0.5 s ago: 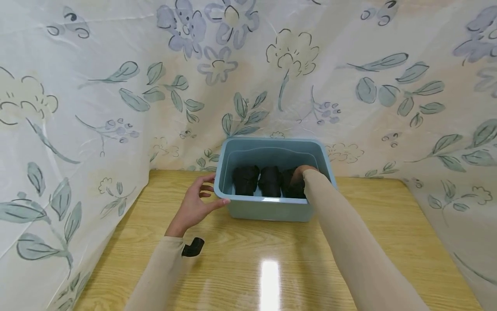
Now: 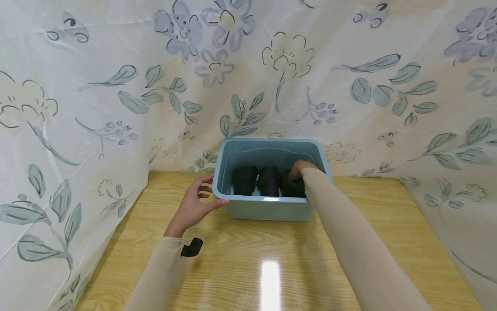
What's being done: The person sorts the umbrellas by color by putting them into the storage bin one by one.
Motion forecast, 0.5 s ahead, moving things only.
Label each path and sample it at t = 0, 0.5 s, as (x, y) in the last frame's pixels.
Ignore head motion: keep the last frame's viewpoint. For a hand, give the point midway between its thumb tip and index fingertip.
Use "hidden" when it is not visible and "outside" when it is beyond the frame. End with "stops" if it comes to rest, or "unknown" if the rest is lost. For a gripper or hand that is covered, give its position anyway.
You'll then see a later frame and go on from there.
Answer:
right hand: (295, 180) (289, 166)

